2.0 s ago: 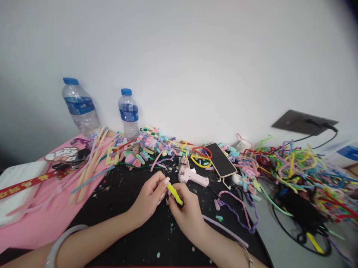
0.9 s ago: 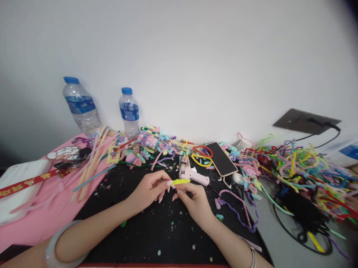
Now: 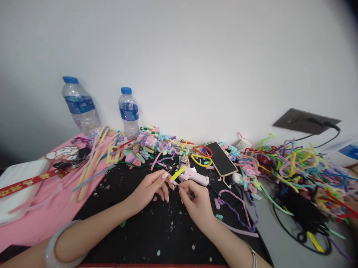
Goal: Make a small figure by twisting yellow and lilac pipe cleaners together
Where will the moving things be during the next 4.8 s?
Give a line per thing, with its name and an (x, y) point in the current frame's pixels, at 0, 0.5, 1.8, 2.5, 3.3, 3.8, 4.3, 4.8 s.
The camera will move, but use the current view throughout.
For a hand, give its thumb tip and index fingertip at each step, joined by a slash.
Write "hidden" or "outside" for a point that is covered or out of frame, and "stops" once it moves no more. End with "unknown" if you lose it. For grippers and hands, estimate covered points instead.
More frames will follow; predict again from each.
yellow and lilac pipe cleaner figure: (175, 176) (177, 175) (177, 179) (168, 170) (167, 176) stops
left hand: (169, 175)/(172, 183) (172, 179)/(174, 182) (171, 180)/(172, 185) (164, 169)/(162, 175) (165, 175)/(163, 181) stops
right hand: (181, 188)/(177, 193) (181, 187)/(179, 193) (177, 193)/(174, 198) (195, 181)/(193, 165) (191, 181)/(188, 175) (187, 184)/(183, 178) stops

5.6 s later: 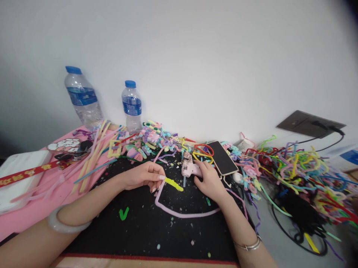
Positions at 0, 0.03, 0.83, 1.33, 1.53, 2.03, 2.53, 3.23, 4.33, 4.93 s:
yellow and lilac pipe cleaner figure: (169, 182) (169, 181) (175, 179) (178, 186) (178, 189) (179, 193) (179, 193) (178, 195) stops
left hand: (166, 178)/(161, 183) (165, 177)/(161, 182) (172, 177)/(170, 184) (175, 186)/(172, 193) (175, 186)/(172, 194) (176, 191)/(173, 198) (176, 190)/(174, 198) (175, 193)/(172, 198) (175, 191)/(171, 197) (176, 194)/(172, 199)
right hand: (197, 175)/(194, 161) (197, 175)/(194, 161) (175, 199)/(166, 193) (189, 184)/(183, 181) (190, 179)/(185, 177) (185, 184)/(179, 183) (182, 182)/(187, 189) (181, 184)/(186, 191) (181, 185)/(187, 193) (182, 185)/(188, 193)

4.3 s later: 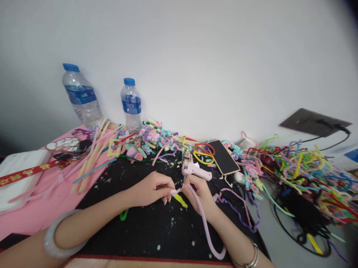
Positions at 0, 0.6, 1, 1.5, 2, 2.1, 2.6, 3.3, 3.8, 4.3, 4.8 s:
yellow and lilac pipe cleaner figure: (177, 196) (179, 197) (178, 199) (181, 201) (180, 187) (179, 186) (179, 182) (178, 181) (177, 182) (184, 170) (178, 176)
left hand: (175, 191)/(171, 197) (176, 194)/(172, 199) (176, 196)/(172, 204) (178, 198)/(173, 203) (176, 185)/(171, 191) (176, 184)/(171, 191) (175, 181)/(172, 186) (175, 184)/(172, 191) (174, 188)/(171, 195) (172, 173)/(177, 183) (174, 174)/(171, 186)
right hand: (182, 185)/(187, 193) (182, 185)/(189, 193) (180, 187)/(186, 194) (182, 182)/(185, 179) (178, 194)/(181, 199) (179, 193)/(181, 198) (179, 190)/(180, 192) (180, 190)/(183, 192) (183, 188)/(184, 190) (185, 178)/(186, 182) (178, 184)/(179, 188)

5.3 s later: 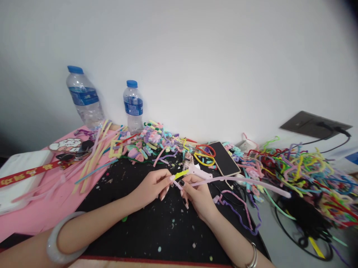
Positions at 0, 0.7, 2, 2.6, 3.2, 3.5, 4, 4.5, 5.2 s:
yellow and lilac pipe cleaner figure: (178, 176) (178, 175) (177, 175) (180, 173) (179, 174) (173, 164) (174, 175) (173, 174) (170, 175)
pink hot glue gun: (194, 170) (194, 170) (194, 170) (194, 170) (194, 170) (194, 170) (193, 170) (202, 172) (197, 176)
left hand: (175, 176)/(170, 187) (174, 176)/(169, 186) (172, 174)/(172, 186) (172, 172)/(176, 182) (174, 175)/(175, 181) (167, 165)/(168, 172) (170, 173)/(168, 181) stops
right hand: (182, 182)/(183, 186) (184, 180)/(185, 184) (181, 182)/(182, 184) (182, 179)/(183, 183) (179, 182)/(181, 184) (183, 184)/(180, 180) (199, 177)/(196, 165) (195, 178)/(193, 169) (191, 183)/(186, 176)

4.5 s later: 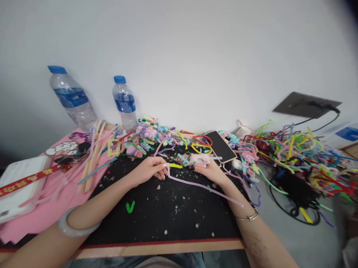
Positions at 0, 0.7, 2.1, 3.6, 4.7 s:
yellow and lilac pipe cleaner figure: (172, 165) (169, 167) (172, 167) (177, 169) (180, 177)
left hand: (169, 164)/(168, 172) (170, 165)/(167, 173) (169, 166)/(166, 174) (174, 166)/(172, 175) (176, 176)/(176, 183)
right hand: (193, 168)/(191, 159) (190, 173)/(185, 166) (196, 162)/(193, 157) (179, 182)/(173, 182) (185, 170)/(187, 175)

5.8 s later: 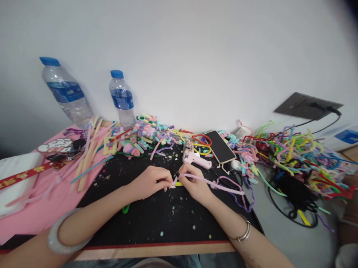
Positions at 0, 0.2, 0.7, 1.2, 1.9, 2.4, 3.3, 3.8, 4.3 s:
yellow and lilac pipe cleaner figure: (177, 183) (178, 179) (178, 180) (177, 183) (176, 176) (176, 173) (173, 167) (171, 168) (169, 168)
left hand: (173, 183)/(171, 189) (174, 180)/(173, 182) (176, 181)/(171, 186) (175, 184)/(170, 191) (174, 171)/(173, 185) (174, 171)/(172, 182) (169, 164)/(169, 173) (167, 166)/(167, 175) (167, 164)/(166, 174)
right hand: (180, 175)/(183, 179) (181, 171)/(184, 176) (181, 173)/(183, 177) (179, 175)/(183, 180) (181, 179)/(177, 182) (179, 181)/(176, 181) (194, 165)/(193, 151) (199, 158)/(197, 151) (191, 169)/(188, 163)

